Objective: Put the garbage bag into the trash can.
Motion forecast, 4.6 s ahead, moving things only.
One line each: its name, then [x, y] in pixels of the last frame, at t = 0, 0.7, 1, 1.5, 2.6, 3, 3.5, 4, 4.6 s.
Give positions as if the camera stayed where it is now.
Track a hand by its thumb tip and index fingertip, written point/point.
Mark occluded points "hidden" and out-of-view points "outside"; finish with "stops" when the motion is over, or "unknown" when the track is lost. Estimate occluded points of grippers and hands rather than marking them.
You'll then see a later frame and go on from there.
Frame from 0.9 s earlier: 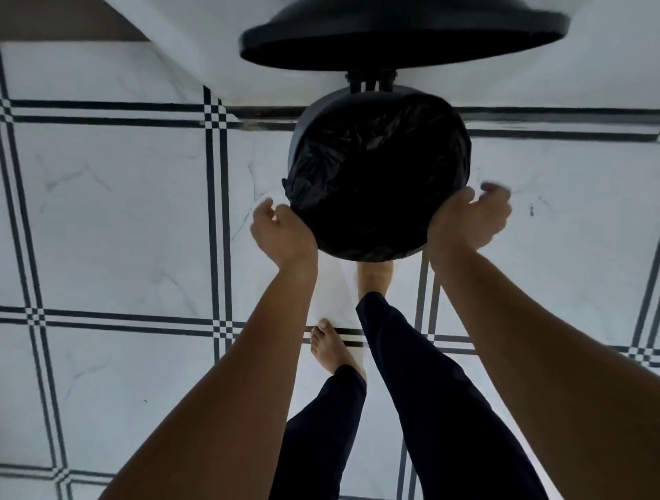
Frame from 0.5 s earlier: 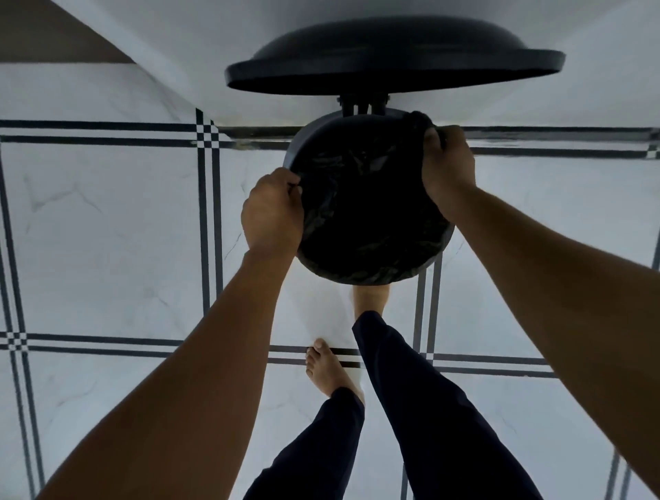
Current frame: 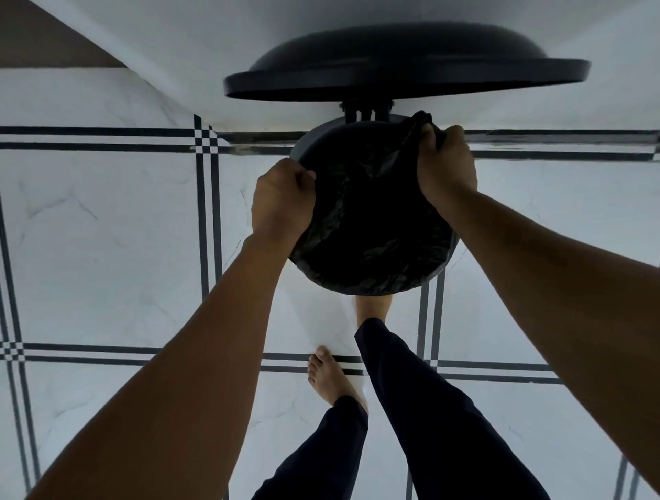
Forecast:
black garbage bag: [371, 206] [363, 205] [367, 198] [371, 201] [373, 203] [368, 202] [371, 206] [394, 352] hidden
black trash can lid: [404, 64] [404, 64] [404, 64] [404, 64] [404, 64] [404, 64] [404, 64] [387, 62] [381, 201]
left hand: [303, 171]/[307, 186] [260, 168]/[264, 150] [302, 147]/[304, 145] [298, 173]/[306, 181] [290, 263]/[308, 263] [285, 251]/[309, 233] [291, 263]/[302, 277] [305, 64]/outside [347, 260]/[342, 222]
right hand: [430, 123]/[435, 143] [423, 112]/[432, 134] [431, 104]/[424, 134] [450, 120]/[444, 139] [478, 232]/[460, 238] [459, 247]/[437, 248] [466, 265]/[449, 276] [584, 16]/[537, 55] [410, 241]/[419, 209]

